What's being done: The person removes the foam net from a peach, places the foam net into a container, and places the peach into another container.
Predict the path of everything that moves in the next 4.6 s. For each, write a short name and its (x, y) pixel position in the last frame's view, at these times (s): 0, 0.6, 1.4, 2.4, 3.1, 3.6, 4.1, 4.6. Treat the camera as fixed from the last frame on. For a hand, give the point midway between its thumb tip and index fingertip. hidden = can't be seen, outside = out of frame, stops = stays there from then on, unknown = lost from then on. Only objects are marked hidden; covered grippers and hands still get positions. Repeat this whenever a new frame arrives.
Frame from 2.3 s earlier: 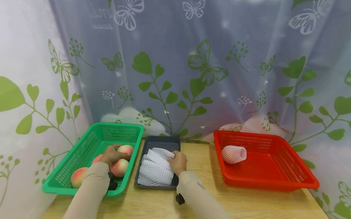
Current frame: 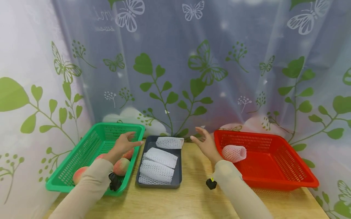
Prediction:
white foam net sleeve: (234, 153) (234, 153) (234, 153) (232, 154) (232, 159) stops
left hand: (141, 135) (164, 141) (202, 154) (222, 166) stops
right hand: (192, 131) (210, 131) (233, 137) (228, 151) (227, 148) (227, 151) stops

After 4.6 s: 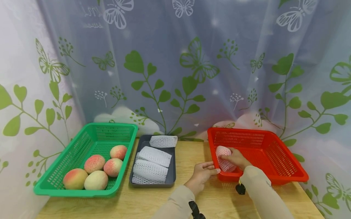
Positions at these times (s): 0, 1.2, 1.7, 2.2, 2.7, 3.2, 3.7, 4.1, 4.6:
pale yellow and pink peach: (224, 155) (228, 147) (222, 146) (209, 153) (196, 159) (190, 164) stops
white foam net sleeve: (225, 159) (229, 151) (223, 151) (210, 158) (197, 164) (189, 168) stops
left hand: (216, 163) (216, 163) (208, 153) (199, 150) (189, 153) (184, 158) stops
right hand: (220, 151) (226, 140) (221, 141) (208, 148) (196, 153) (193, 160) (192, 162) (192, 161) (192, 158)

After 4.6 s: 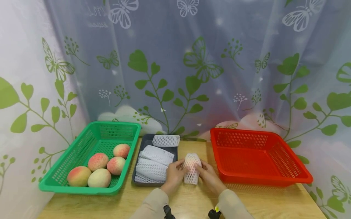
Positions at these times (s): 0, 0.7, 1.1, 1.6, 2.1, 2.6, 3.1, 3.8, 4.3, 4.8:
left hand: (187, 161) (187, 160) (184, 155) (182, 146) (168, 143) (158, 145) (159, 145) (179, 147) (185, 153) (186, 156)
right hand: (195, 158) (196, 157) (197, 154) (205, 147) (219, 149) (227, 152) (224, 151) (199, 155) (192, 159) (192, 159)

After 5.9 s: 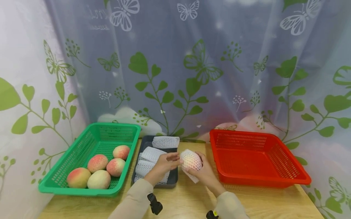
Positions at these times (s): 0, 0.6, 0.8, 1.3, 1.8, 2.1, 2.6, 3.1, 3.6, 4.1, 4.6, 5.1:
pale yellow and pink peach: (191, 161) (192, 160) (192, 160) (192, 160) (191, 161) (192, 161) (190, 162) (187, 162) (183, 161) (179, 160) (166, 152) (142, 142)
white foam net sleeve: (191, 164) (191, 160) (191, 160) (192, 160) (191, 161) (192, 161) (191, 162) (191, 162) (189, 161) (185, 159) (185, 154) (182, 149)
left hand: (181, 154) (183, 157) (183, 157) (175, 149) (178, 148) (178, 151) (180, 157) (180, 157) (178, 156) (174, 154) (164, 148) (141, 139)
right hand: (190, 157) (190, 156) (189, 156) (190, 157) (189, 157) (190, 157) (190, 158) (192, 157) (192, 157) (192, 155) (192, 149) (190, 144)

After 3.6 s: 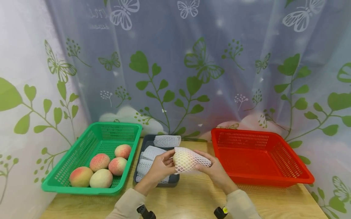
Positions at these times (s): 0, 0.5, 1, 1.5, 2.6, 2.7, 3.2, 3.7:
pale yellow and pink peach: (184, 161) (180, 159) (167, 151) (143, 141) (104, 139) (105, 140) (106, 145) hidden
white foam net sleeve: (190, 160) (186, 158) (186, 154) (183, 148) (170, 139) (170, 138) (168, 137) hidden
left hand: (179, 155) (175, 153) (165, 148) (142, 138) (107, 135) (108, 136) (108, 140) unknown
right hand: (193, 156) (193, 154) (193, 149) (191, 144) (180, 137) stops

